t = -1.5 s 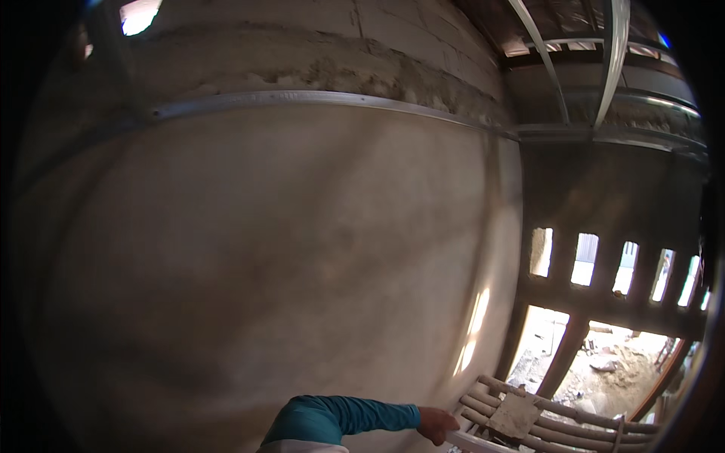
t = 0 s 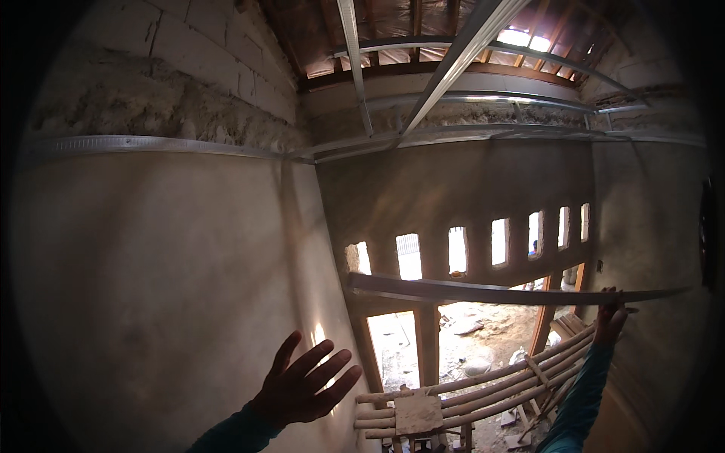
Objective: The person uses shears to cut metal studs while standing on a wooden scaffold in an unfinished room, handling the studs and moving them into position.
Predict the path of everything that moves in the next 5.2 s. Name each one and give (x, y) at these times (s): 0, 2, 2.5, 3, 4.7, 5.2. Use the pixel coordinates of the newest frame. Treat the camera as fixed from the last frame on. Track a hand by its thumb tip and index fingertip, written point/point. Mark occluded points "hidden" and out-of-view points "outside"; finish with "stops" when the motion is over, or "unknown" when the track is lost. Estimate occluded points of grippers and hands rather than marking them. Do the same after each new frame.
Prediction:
long silver metal stud: (555, 298) (397, 56) (399, 20) (347, 57) (322, 63) (259, 85)
left hand: (340, 383)/(355, 372) (179, 236)/(164, 221) (156, 218)/(142, 204) (162, 225)/(149, 214) (211, 126)/(207, 113) (201, 129)/(198, 118)
right hand: (617, 294)/(613, 292) (379, 234)/(389, 225) (286, 192)/(297, 184) (371, 52)/(379, 51) unknown

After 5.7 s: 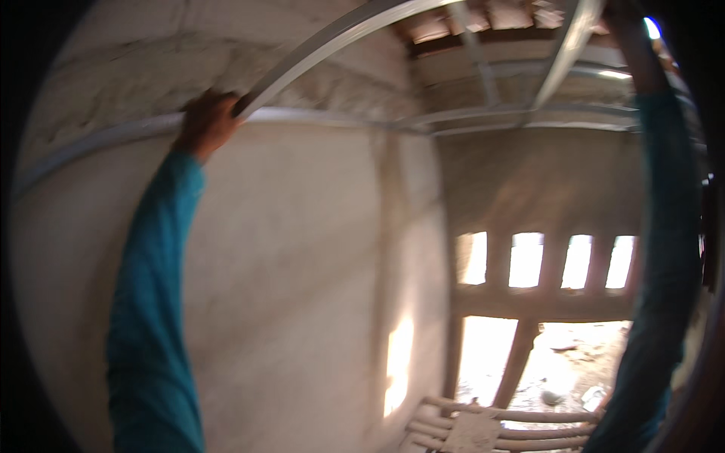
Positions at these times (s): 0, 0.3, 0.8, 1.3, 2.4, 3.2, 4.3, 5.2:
long silver metal stud: (391, 11) outside outside (526, 14) (534, 9) (526, 8) (540, 11) (530, 8)
red-handled shears: hidden (605, 15) (599, 31) (598, 39) (578, 105) (569, 77) (583, 62) (579, 69)
left hand: (232, 120)/(231, 101) (229, 128)/(227, 108) (229, 136)/(224, 117) (482, 37)/outside (467, 31)/outside (465, 31)/outside (468, 32)/outside (466, 33)/(455, 0)

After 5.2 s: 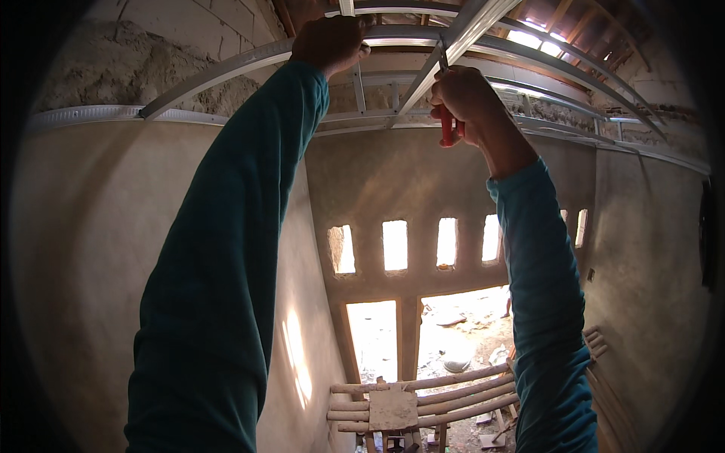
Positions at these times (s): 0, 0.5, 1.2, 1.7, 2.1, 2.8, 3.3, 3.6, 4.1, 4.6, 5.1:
long silver metal stud: (421, 35) (428, 37) (475, 39) (515, 69) (579, 187) (525, 301) (475, 381) (453, 418) (443, 431) (402, 432) (378, 427)
red-handled shears: (444, 82) (551, 120) (550, 70) (578, 135) (591, 222) (555, 374) (528, 410) (523, 415) (486, 411) (445, 437) (392, 452)
left hand: (362, 49)/(363, 23) (361, 50)/(361, 23) (365, 46)/(367, 17) (348, 27)/outside (176, 207)/(166, 177) (202, 329)/(191, 310) (381, 395)/(394, 372) (420, 413)/(438, 388) outside/(410, 449) outside outside
right hand: (431, 96)/(429, 86) (521, 106)/(527, 102) (544, 58)/(543, 56) (584, 128)/(583, 125) (597, 212)/(597, 209) (565, 366)/(563, 369) (538, 396)/(536, 399) (527, 400)/(528, 403) (479, 405)/(480, 408) (440, 434)/(437, 438) outside

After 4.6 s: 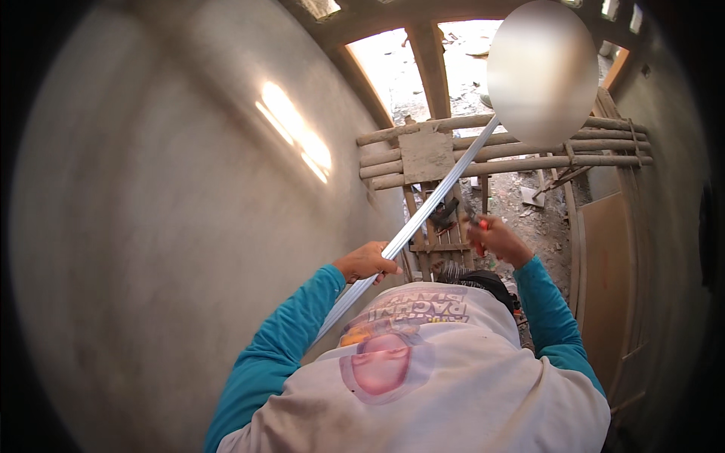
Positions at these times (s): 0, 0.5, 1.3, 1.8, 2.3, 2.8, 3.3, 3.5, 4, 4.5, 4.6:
long silver metal stud: (421, 215) (391, 209) (391, 211) (388, 202) (382, 199) (381, 199) (370, 200) (370, 203) (372, 213) (371, 215) (373, 210)
red-handled shears: (477, 225) (413, 244) (404, 251) (400, 245) (394, 243) (396, 245) (388, 241) (386, 246) (386, 253) stops
left hand: (400, 273)/(394, 265) (383, 273)/(374, 265) (375, 275)/(366, 264) (366, 267)/(357, 254) (361, 269)/(354, 259) (361, 268)/(350, 255) (354, 265)/(343, 253) (356, 270)/(346, 260) (361, 285)/(357, 275) (367, 282)/(361, 278) (366, 273)/(351, 268)
right hand: (471, 220)/(468, 223) (414, 260)/(424, 259) (407, 265)/(417, 263) (407, 259)/(413, 255) (402, 258)/(407, 252) (402, 257)/(407, 254) (400, 251)/(401, 249) (400, 256)/(403, 254) (401, 265)/(403, 262) (392, 267)/(400, 263) (392, 264)/(398, 260)

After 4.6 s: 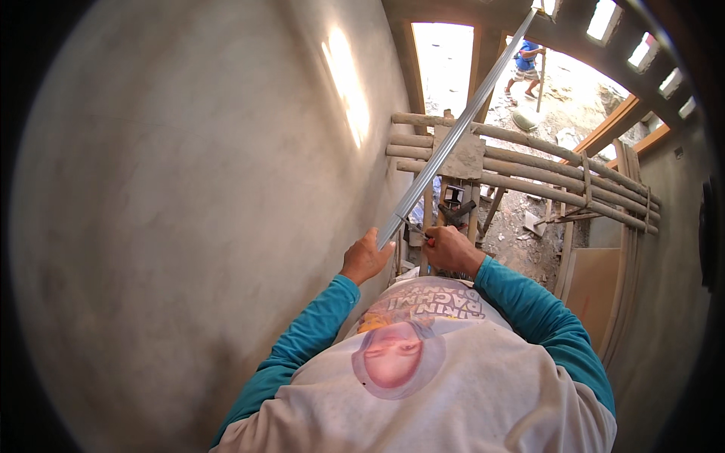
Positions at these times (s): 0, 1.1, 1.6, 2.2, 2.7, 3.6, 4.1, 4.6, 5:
long silver metal stud: (418, 187) (416, 200) (419, 202) (421, 205) (421, 207) (417, 202) (410, 211) stops
red-handled shears: (425, 237) (419, 243) (421, 245) (424, 250) (424, 250) (428, 252) (424, 259) (418, 258) (416, 256)
left hand: (394, 249)/(377, 240) (392, 258)/(378, 249) (395, 261)/(378, 250) (397, 266)/(385, 261) (397, 266)/(386, 263) (388, 253)/(378, 248) (388, 273)/(385, 272) (385, 274)/(383, 270) (383, 276)/(378, 270)
right hand: (428, 247)/(433, 244) (424, 257)/(432, 257) (427, 260)/(432, 259) (431, 263)/(435, 262) (430, 264)/(435, 262) (435, 266)/(441, 264) (428, 268)/(433, 269) (424, 266)/(427, 266) (423, 267)/(425, 264)

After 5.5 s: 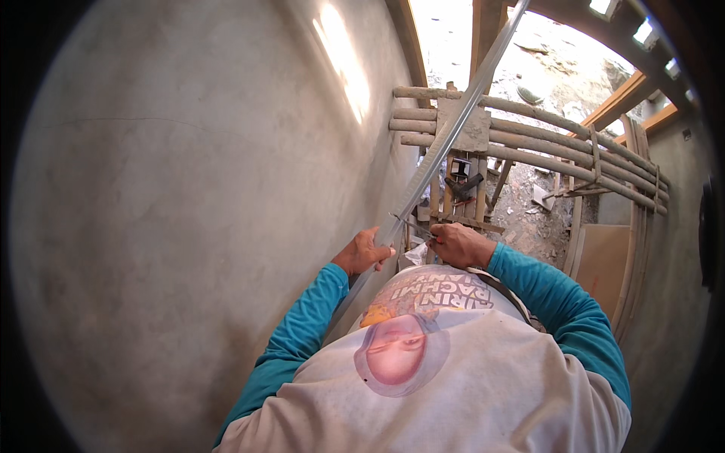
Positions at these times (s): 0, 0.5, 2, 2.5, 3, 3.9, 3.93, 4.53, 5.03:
left hand: (394, 252)/(390, 245) (397, 250)/(391, 247) (411, 251)/(401, 256) (415, 250)/(404, 255) (410, 248)/(401, 256) (400, 245)/(396, 244) (398, 243)/(396, 244) (408, 241)/(402, 239) (418, 244)/(414, 243)
right hand: (431, 244)/(438, 242) (430, 245)/(439, 242) (443, 252)/(444, 249) (445, 255)/(448, 255) (444, 250)/(446, 248) (442, 257)/(444, 256) (442, 256)/(444, 254) (424, 247)/(427, 241) (426, 246)/(430, 239)

